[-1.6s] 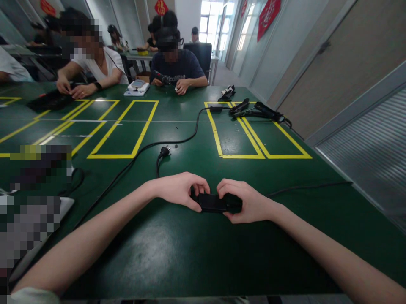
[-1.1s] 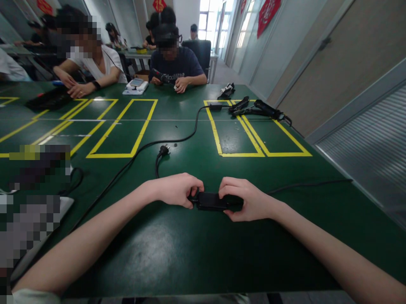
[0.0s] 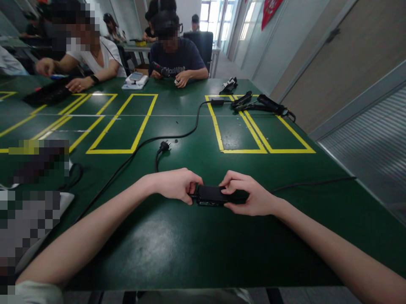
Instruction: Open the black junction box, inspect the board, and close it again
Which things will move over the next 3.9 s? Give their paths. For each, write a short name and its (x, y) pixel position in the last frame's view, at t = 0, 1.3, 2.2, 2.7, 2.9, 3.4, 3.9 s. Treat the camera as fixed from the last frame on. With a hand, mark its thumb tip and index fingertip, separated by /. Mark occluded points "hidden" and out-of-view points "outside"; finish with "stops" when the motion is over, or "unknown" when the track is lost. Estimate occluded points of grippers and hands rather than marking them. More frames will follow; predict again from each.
black junction box lid: (216, 193) (215, 194) (215, 190) (213, 184) (214, 186) (214, 180) (214, 179)
black junction box base: (216, 203) (216, 201) (215, 197) (213, 190) (214, 192) (214, 186) (214, 185)
left hand: (189, 206)/(195, 197) (195, 204)/(199, 196) (203, 201)/(210, 189) (208, 192)/(209, 185) (212, 196)/(208, 187) (216, 192)/(203, 184) (215, 188)/(208, 183)
right hand: (225, 204)/(227, 199) (226, 205)/(219, 197) (221, 201)/(216, 193) (218, 192)/(216, 184) (218, 196)/(214, 186) (218, 192)/(214, 179) (219, 189)/(216, 180)

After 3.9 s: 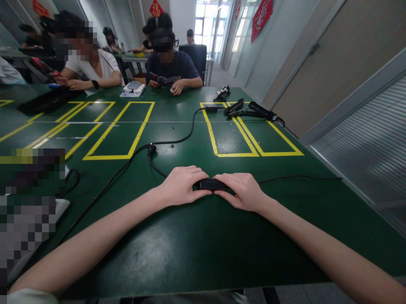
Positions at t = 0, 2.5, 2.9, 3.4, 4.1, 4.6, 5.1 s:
black junction box lid: (209, 182) hidden hidden hidden (187, 170) (197, 171) (193, 175)
black junction box base: (209, 188) hidden hidden hidden (199, 191) (191, 194) (191, 194)
green circuit board with power cord: hidden (288, 153) (292, 147) (259, 156) (228, 176) (226, 175) (216, 185)
left hand: (210, 191)/(204, 186) (213, 199)/(212, 198) (213, 199)/(212, 198) (212, 198)/(212, 196) (210, 191)/(207, 189) (195, 178)/(205, 168) (188, 180)/(186, 180)
right hand: (214, 192)/(212, 183) (291, 151)/(297, 151) (288, 148)/(303, 139) (251, 160)/(252, 154) (223, 181)/(217, 173) (221, 182)/(215, 173) (214, 192)/(205, 181)

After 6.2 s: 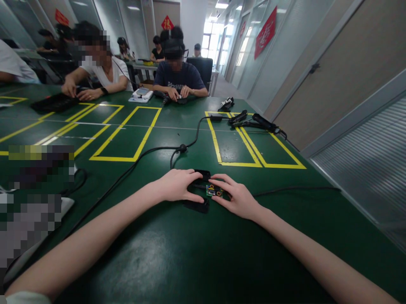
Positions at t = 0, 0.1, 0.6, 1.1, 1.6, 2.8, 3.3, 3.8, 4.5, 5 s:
green circuit board with power cord: (216, 192) (215, 194) (212, 195) (205, 190) (205, 187) (208, 189) (208, 196) stops
left hand: (201, 200)/(202, 179) (200, 191)/(199, 184) (196, 194)/(193, 197) (189, 191)/(185, 193) (193, 190)/(195, 181) (196, 187)/(187, 190) (194, 197)/(186, 198) stops
right hand: (213, 197)/(205, 183) (211, 202)/(203, 179) (207, 205)/(203, 186) (216, 199)/(205, 185) (216, 195)/(205, 184) (227, 184)/(229, 195) (225, 190)/(227, 198) (224, 191)/(227, 199) (222, 194)/(217, 197) (222, 194)/(217, 200)

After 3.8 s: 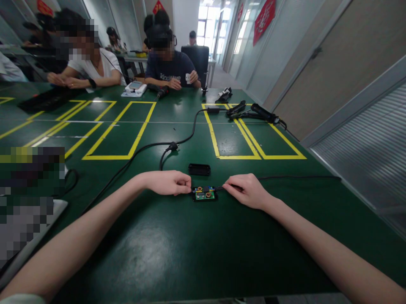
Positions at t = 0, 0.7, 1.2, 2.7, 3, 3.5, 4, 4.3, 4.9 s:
black junction box lid: (200, 169) (200, 169) (200, 169) (202, 174) (203, 175) (204, 175) (203, 176) (204, 177) (205, 181)
left hand: (191, 194)/(184, 196) (190, 193)/(184, 196) (192, 194)/(185, 197) (191, 186)/(196, 182) (191, 187)/(198, 182) (190, 176)/(198, 173) (192, 174)/(195, 173) (194, 172)/(196, 171) (197, 168)/(198, 169)
right hand: (222, 185)/(226, 193) (220, 189)/(215, 192) (220, 189)/(216, 194) (214, 181)/(205, 177) (218, 178)/(210, 178) (219, 180)/(212, 179) (219, 183)/(212, 180) (220, 183)/(213, 179) (222, 180)/(213, 173)

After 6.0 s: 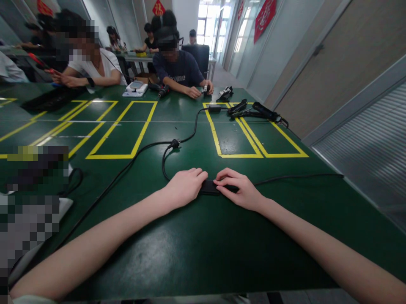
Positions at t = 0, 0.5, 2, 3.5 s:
left hand: (199, 180)/(202, 183) (206, 183)/(209, 181) (208, 193)/(210, 181) (212, 199)/(202, 192)
right hand: (217, 186)/(214, 190) (218, 189)/(213, 190) (210, 190)/(208, 185) (213, 197)/(209, 189)

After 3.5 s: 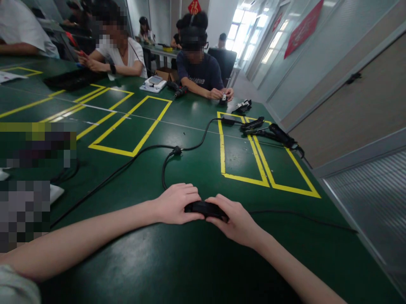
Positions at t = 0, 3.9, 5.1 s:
black junction box lid: (206, 208) hidden (206, 192)
left hand: (205, 219)/(196, 208) (202, 211)/(205, 210) (201, 204)/(208, 191)

